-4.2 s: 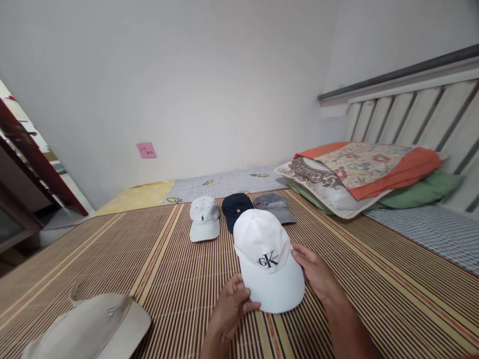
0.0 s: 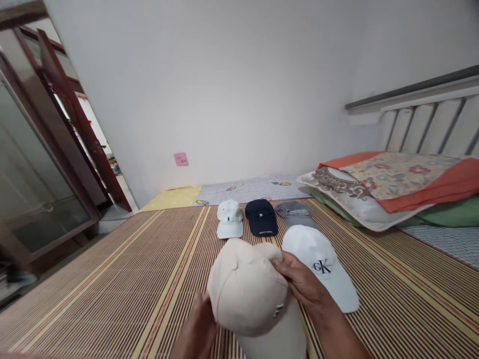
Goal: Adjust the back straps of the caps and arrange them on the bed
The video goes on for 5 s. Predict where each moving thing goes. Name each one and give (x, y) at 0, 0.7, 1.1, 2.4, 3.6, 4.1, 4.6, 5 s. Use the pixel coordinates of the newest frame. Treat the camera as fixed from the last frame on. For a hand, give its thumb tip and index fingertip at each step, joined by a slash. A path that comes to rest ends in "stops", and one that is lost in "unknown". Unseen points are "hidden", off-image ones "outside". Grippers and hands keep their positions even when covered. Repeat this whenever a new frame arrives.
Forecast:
beige baseball cap: (254, 297) (249, 276) (252, 282) (254, 288) (252, 286) (254, 288) (256, 290) (257, 290)
left hand: (206, 289)/(226, 284) (220, 259)/(222, 249) (234, 268)/(234, 274) (238, 274)/(237, 280) (231, 269)/(233, 275) (237, 270)/(237, 274) (240, 273)/(237, 278) (242, 272)/(238, 278)
right hand: (271, 260)/(258, 255) (271, 258)/(266, 261) (275, 280)/(272, 282) (253, 268)/(251, 267) (243, 267)/(248, 281) (249, 271)/(254, 282) (254, 276)/(260, 282) (255, 277)/(261, 283)

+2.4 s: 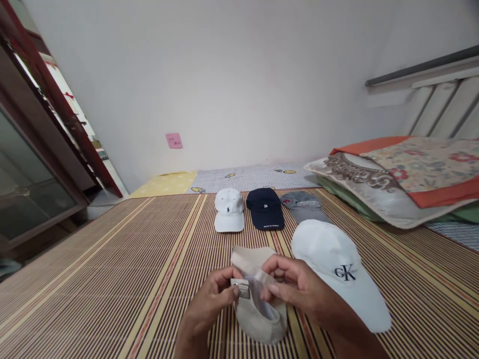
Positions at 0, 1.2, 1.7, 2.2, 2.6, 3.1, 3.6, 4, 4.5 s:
left hand: (243, 290)/(241, 294) (235, 285)/(235, 288) (242, 286)/(242, 287) (247, 287)/(240, 291) (249, 287)/(242, 290) (248, 288)/(248, 288) (251, 285)/(247, 278) (252, 292)/(251, 281) (254, 289)/(251, 278)
right hand: (267, 287)/(263, 283) (253, 284)/(259, 302) (259, 286)/(266, 301) (266, 292)/(274, 302) (266, 294)/(275, 304) (265, 285)/(276, 296) (262, 278)/(274, 292) (268, 286)/(281, 296) (269, 283)/(276, 294)

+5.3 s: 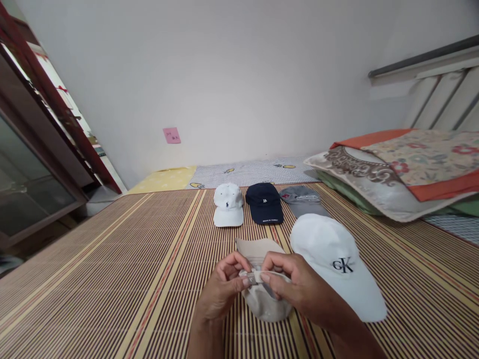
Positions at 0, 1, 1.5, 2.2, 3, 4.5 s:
left hand: (251, 279)/(246, 272) (264, 282)/(254, 271) (258, 280)/(251, 269) (260, 280)/(252, 270) (265, 288)/(257, 273) (257, 283)/(251, 273)
right hand: (262, 276)/(271, 288) (261, 261)/(263, 275) (266, 260)/(259, 259) (272, 272)/(276, 281) (264, 272)/(267, 276) (268, 273)/(275, 282)

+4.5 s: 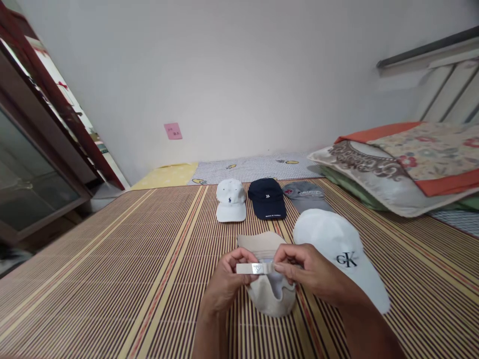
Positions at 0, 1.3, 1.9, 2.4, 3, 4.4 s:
left hand: (261, 276)/(255, 266) (251, 282)/(261, 264) (253, 270)/(250, 275) (247, 274)/(248, 275) (252, 280)/(252, 273) (256, 281)/(254, 266)

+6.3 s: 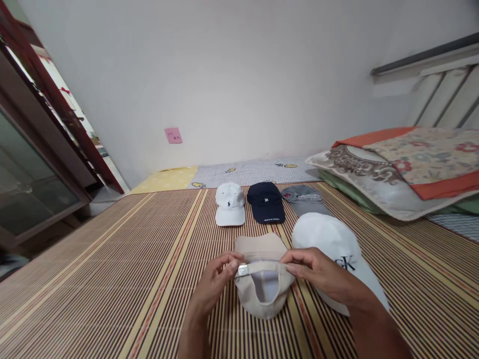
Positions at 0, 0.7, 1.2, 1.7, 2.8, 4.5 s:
beige baseball cap: (263, 276) (265, 281) (261, 289) (259, 298) (255, 308) hidden
left hand: (238, 261)/(244, 269) (244, 277)/(237, 289) (238, 276)/(237, 282) (232, 265)/(241, 282) (221, 276)/(222, 291) unknown
right hand: (282, 266)/(282, 275) (279, 262)/(275, 266) (278, 265)/(274, 268) (266, 285)/(274, 297) (275, 304)/(263, 298) unknown

